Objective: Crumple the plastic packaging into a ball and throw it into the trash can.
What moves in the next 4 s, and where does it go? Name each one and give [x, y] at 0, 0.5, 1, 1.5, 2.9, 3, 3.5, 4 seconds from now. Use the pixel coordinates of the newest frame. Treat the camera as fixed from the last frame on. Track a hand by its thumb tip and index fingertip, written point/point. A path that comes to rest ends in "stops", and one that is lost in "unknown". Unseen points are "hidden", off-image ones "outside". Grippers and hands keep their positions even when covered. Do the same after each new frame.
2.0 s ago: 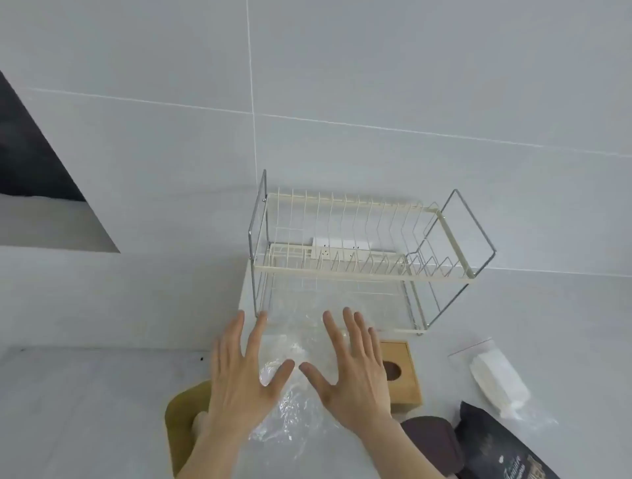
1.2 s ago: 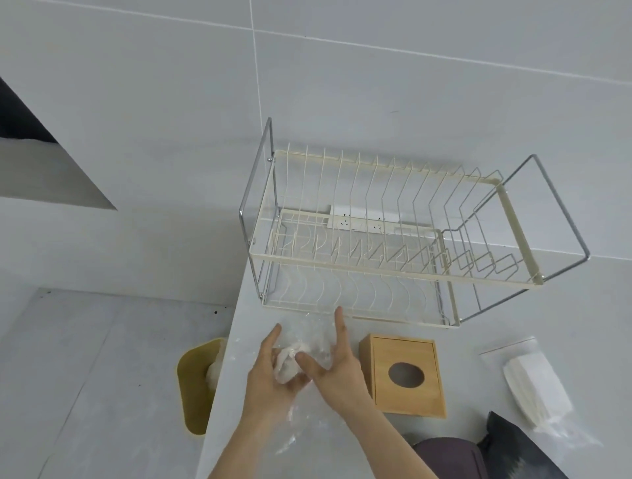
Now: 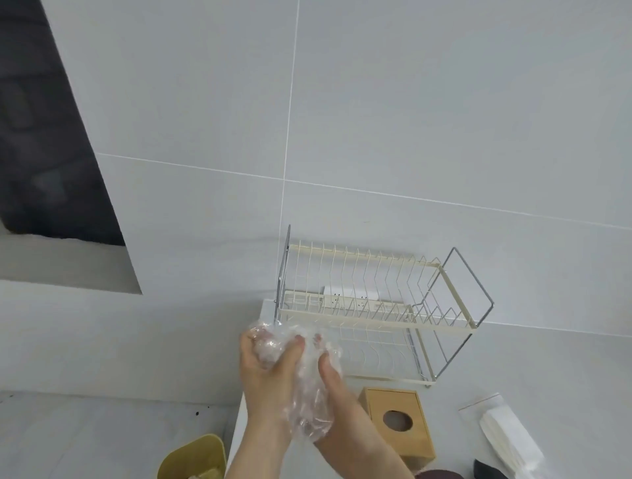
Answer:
clear plastic packaging: [301, 375] [331, 371] [324, 386] [326, 377] [161, 456] [163, 457] [179, 475] [176, 466]
left hand: [302, 338]/[277, 332] [333, 347]/[334, 310] [359, 382]/[339, 344] [317, 345]/[314, 355] [146, 446]/[149, 443] [155, 454]/[155, 446] outside/[169, 477] [182, 478]/[171, 467]
right hand: [320, 347]/[300, 341] [314, 337]/[313, 330] [320, 361]/[306, 368] [343, 355]/[338, 331] [164, 461]/[160, 450] [171, 457]/[173, 445] [191, 465]/[191, 461] [191, 466]/[205, 454]

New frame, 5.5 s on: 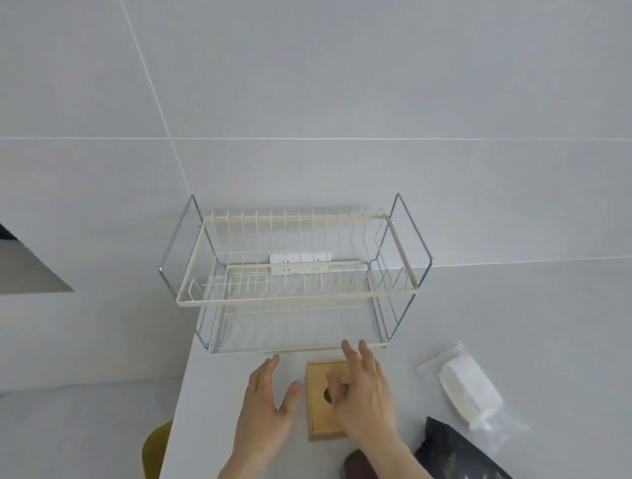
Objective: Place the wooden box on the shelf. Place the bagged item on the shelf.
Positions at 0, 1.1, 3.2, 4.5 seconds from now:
wooden tissue box: [324, 399] [307, 367] [244, 274] [244, 274]
clear zip bag with white contents: [470, 389] [470, 389] [470, 389] [438, 383]
left hand: [297, 380]/[276, 353] [298, 364]/[282, 349] [285, 294]/[270, 296] [425, 377]/[405, 360]
right hand: [332, 375]/[344, 340] [320, 355]/[335, 339] [287, 316]/[293, 299] [459, 389]/[461, 375]

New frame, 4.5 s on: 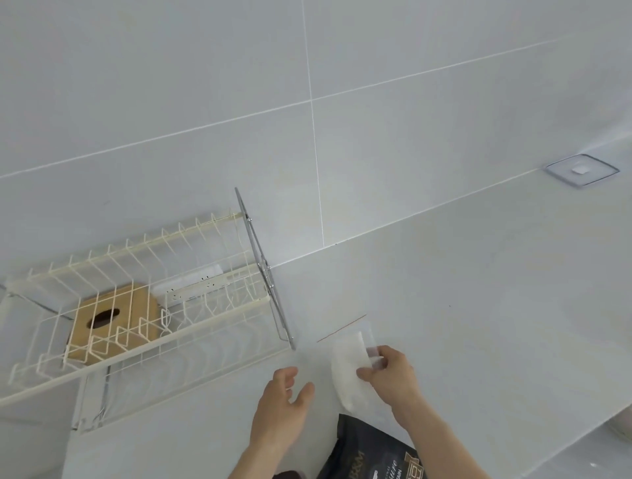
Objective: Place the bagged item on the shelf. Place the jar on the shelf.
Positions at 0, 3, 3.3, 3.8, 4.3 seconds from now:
clear zip bag with white contents: [353, 368] [205, 311] stops
dark brown Hershey's cocoa jar: [288, 475] [288, 475] [288, 475] [288, 475] outside
left hand: [312, 382]/[297, 366] [188, 350]/[174, 320] [188, 379]/[171, 347] [206, 452]/[182, 413] outside
right hand: [361, 374]/[364, 358] [217, 337]/[226, 304] [232, 367]/[238, 328] [265, 434]/[282, 387] outside/[295, 477]

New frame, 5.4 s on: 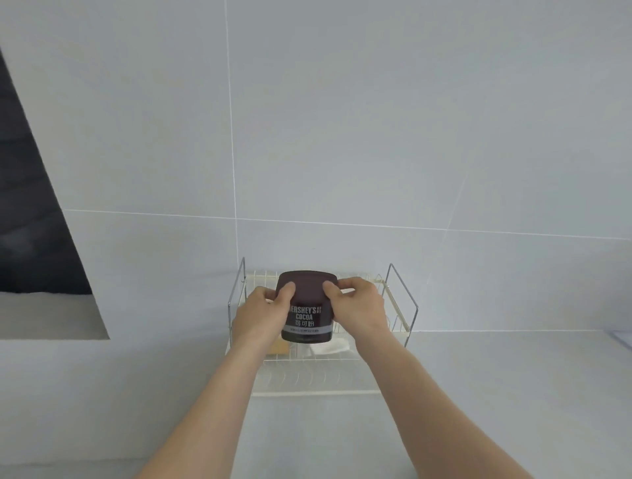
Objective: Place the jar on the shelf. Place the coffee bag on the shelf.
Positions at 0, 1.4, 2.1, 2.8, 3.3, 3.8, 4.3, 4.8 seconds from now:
dark brown Hershey's cocoa jar: [307, 306] [276, 289] [273, 286] [267, 287] stops
left hand: [291, 282]/[282, 298] [278, 277]/[261, 262] [267, 277]/[259, 267] [296, 286]/[279, 267] [378, 351]/[370, 333] outside outside [457, 461]/[438, 436]
right hand: [326, 282]/[331, 287] [291, 277]/[297, 283] [284, 277]/[280, 285] [309, 275]/[319, 270] [399, 315]/[399, 308] [478, 473]/[485, 460] outside [465, 461]/[476, 455]

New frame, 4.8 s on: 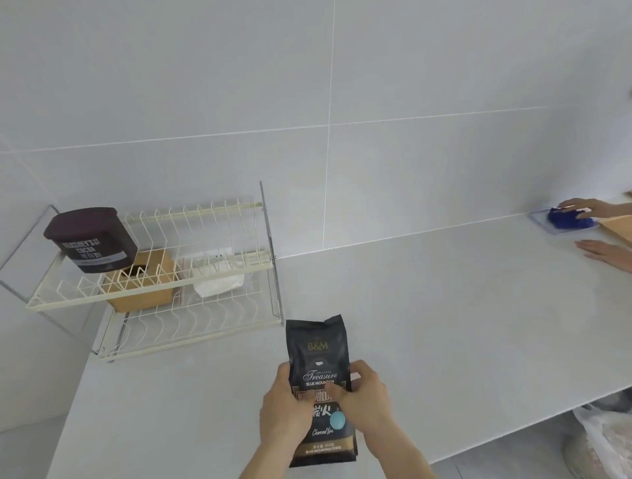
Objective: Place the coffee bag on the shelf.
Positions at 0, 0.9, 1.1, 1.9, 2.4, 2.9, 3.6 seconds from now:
black coffee bag: [321, 390] [225, 164] [183, 168] [180, 204] [182, 205] [181, 204] [159, 194]
left hand: [314, 389]/[300, 367] [194, 156]/[170, 131] [149, 165]/[125, 139] [156, 209]/[140, 192] [163, 224]/[150, 220] [162, 222]/[155, 225] [143, 203]/[117, 189]
right hand: [326, 386]/[340, 376] [211, 153]/[224, 143] [171, 161]/[185, 152] [186, 201]/[195, 192] [185, 225]/[199, 217] [190, 223]/[200, 222] [172, 209]/[207, 179]

